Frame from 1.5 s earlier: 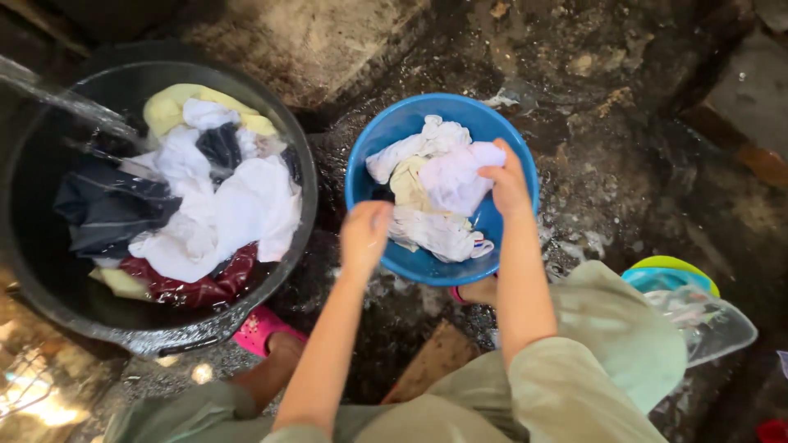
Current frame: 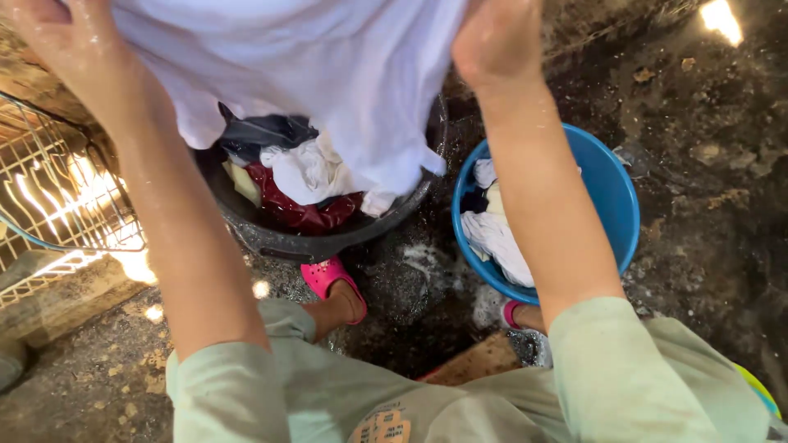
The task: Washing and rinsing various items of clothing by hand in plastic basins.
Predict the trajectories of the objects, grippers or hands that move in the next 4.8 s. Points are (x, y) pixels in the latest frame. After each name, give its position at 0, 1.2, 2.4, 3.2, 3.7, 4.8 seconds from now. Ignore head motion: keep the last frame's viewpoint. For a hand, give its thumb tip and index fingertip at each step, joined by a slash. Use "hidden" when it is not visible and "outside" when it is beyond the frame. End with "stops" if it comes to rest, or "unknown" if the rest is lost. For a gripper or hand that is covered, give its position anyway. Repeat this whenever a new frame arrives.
pale lavender shirt: (308, 68) (341, 171) stops
white shirt: (495, 244) (492, 246) (606, 207) (542, 175) (289, 31) (309, 132)
left hand: outside (428, 227)/(423, 224) (558, 237)/(553, 230) (297, 82)/(272, 56) (96, 18)/outside (306, 189)/(308, 156)
right hand: outside (497, 258)/(500, 247) (638, 158)/(608, 145) outside outside (344, 188)/(348, 150)

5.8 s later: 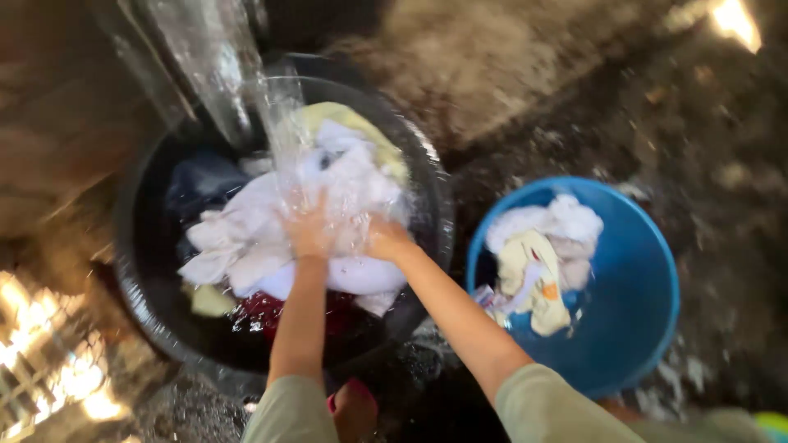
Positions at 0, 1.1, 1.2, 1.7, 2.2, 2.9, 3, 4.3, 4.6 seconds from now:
white shirt: (302, 221) (345, 210) stops
bunch of cream and white garments: (536, 252) (536, 252) (536, 252) (527, 241) (620, 261) (348, 137) (279, 152) (200, 216) (200, 216)
beige garment: (574, 265) (574, 265) (574, 265) (574, 265) (574, 265) (574, 265) (574, 265) (548, 266) (555, 285)
small black cloth: (485, 268) (485, 268) (485, 268) (485, 268) (485, 268) (485, 268) (485, 268) (454, 279) (475, 294)
white sock with red and blue stripes: (499, 299) (499, 299) (499, 299) (499, 299) (499, 299) (499, 299) (499, 299) (499, 299) (533, 320)
left hand: (340, 217)/(327, 184) (377, 244)/(365, 231) (401, 254)/(391, 240) (443, 270)/(441, 256) (509, 287)/(503, 259) (329, 213)/(291, 189) (255, 242)/(182, 209) (467, 306)/(472, 294) (488, 310)/(482, 297)
right hand: (350, 245)/(353, 226) (492, 241)/(504, 209) (483, 245)/(493, 204) (506, 245)/(508, 231) (619, 254)/(621, 238) (402, 181)/(398, 133) (361, 184)/(351, 150) (521, 282)/(535, 257) (551, 292)/(555, 276)

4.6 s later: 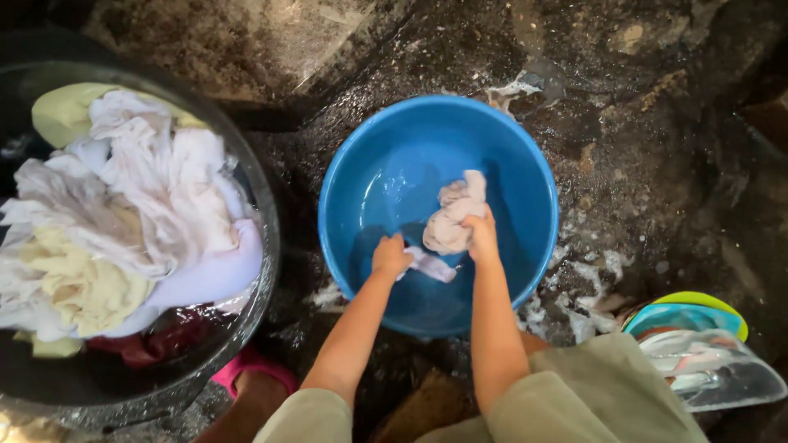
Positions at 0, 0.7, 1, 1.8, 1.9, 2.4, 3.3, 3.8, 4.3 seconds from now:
blue plastic basin: (438, 215) (438, 215) (419, 202) (406, 205) (242, 324) outside outside outside outside
beige garment: (454, 215) outside stops
small black cloth: (392, 242) (19, 439) (19, 439) (19, 439) (19, 439) (19, 439) (19, 439) (19, 439) hidden
white sock with red and blue stripes: (427, 263) (225, 315) (110, 345) stops
left hand: (409, 255)/(401, 243) (84, 355)/outside (123, 315)/(35, 318) (155, 247)/(185, 234) outside unknown
right hand: (462, 220)/(466, 201) (233, 220)/(248, 150) (491, 209)/(535, 192) (663, 181)/(675, 127) (646, 160)/(652, 118) (243, 235)/(236, 222) (273, 279)/(266, 224) (393, 239)/(396, 225) (360, 210)/(340, 170)

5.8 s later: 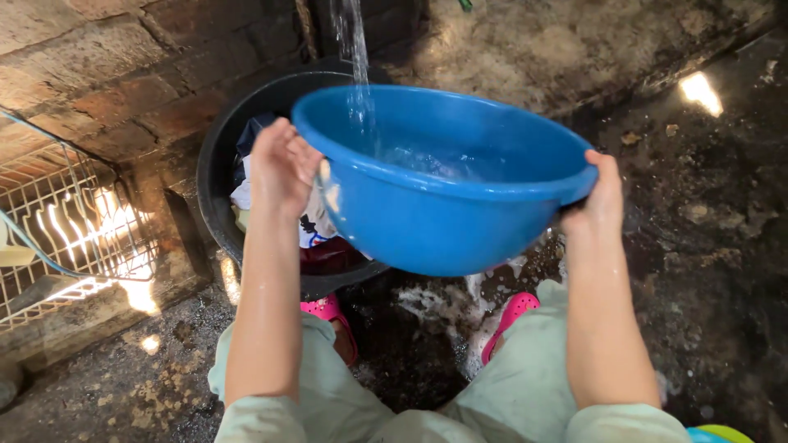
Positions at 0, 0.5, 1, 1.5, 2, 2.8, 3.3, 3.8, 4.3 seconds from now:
blue plastic basin: (443, 176) (409, 100) (523, 159) (543, 185) (531, 239) (641, 159) (564, 169) (522, 183) (522, 183)
left hand: (285, 120)/(297, 129) (292, 126)/(290, 113) (427, 165)/(420, 159) (501, 185)/(490, 183) (518, 181)/(504, 184) (475, 195)/(475, 178) (445, 215)/(446, 197) (415, 237)/(416, 220) (334, 235)/(331, 226)
right hand: (591, 152)/(575, 142) (610, 158)/(601, 141) (681, 232)/(667, 218) (619, 292)/(634, 281) (579, 296)/(582, 284) (757, 201)/(726, 199) (533, 219)/(541, 211) (479, 228)/(487, 218) (366, 204)/(370, 197)

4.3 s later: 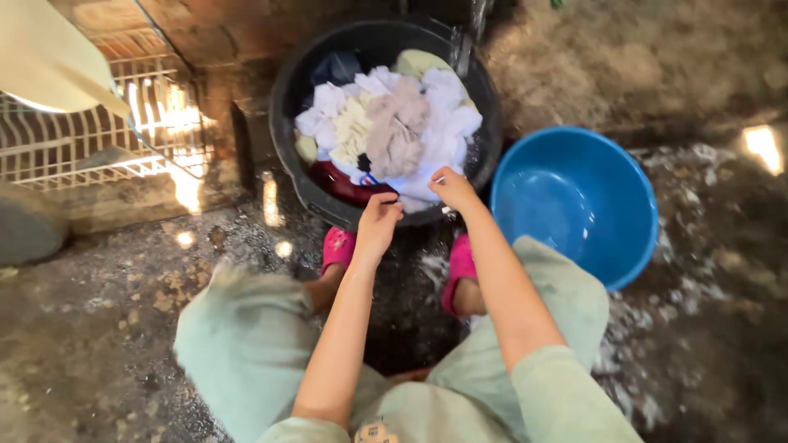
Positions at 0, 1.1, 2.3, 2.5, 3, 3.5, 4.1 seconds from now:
pale lavender shirt: (421, 180) (421, 180) (421, 180) (421, 180) (421, 180) (421, 180) (398, 176)
left hand: (399, 205)/(396, 196) (401, 147)/(368, 127) (413, 143)/(399, 129) (408, 146)/(396, 129) (432, 152)/(423, 137) (404, 169)/(407, 143) (431, 184)/(428, 178)
right hand: (428, 184)/(433, 178) (377, 116)/(384, 96) (413, 165)/(413, 154) (429, 164)/(439, 142) (417, 176)/(420, 163) (427, 171)/(447, 158) (454, 188)/(449, 174)

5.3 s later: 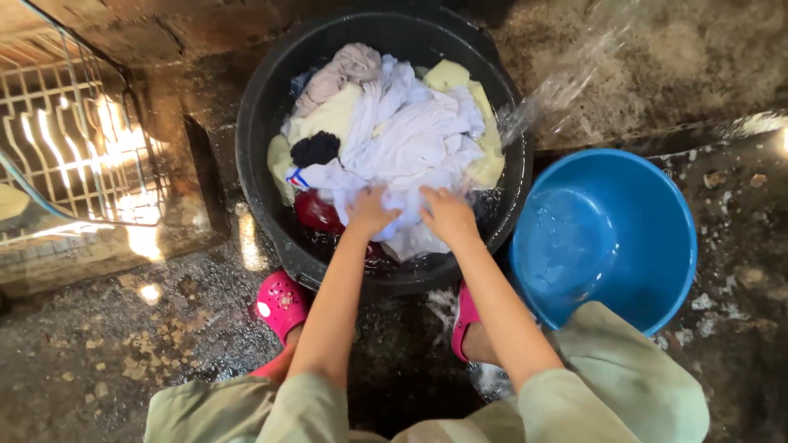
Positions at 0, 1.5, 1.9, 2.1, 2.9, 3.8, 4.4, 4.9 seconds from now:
pale lavender shirt: (404, 215) (412, 268) (412, 268) (412, 268) (412, 268) (412, 268) (417, 249) (474, 205)
left hand: (400, 219)/(383, 184) (417, 255)/(414, 256) (415, 256)/(419, 256) (414, 258)/(417, 257) (417, 246)/(413, 244) (424, 263)/(417, 254) (428, 298)/(403, 251) (447, 244)/(398, 209)
right hand: (421, 214)/(421, 194) (463, 282)/(419, 274) (463, 281)/(422, 271) (461, 280)/(419, 270) (449, 281)/(424, 243) (466, 260)/(463, 251) (422, 257)/(423, 251) (492, 81)/(466, 90)

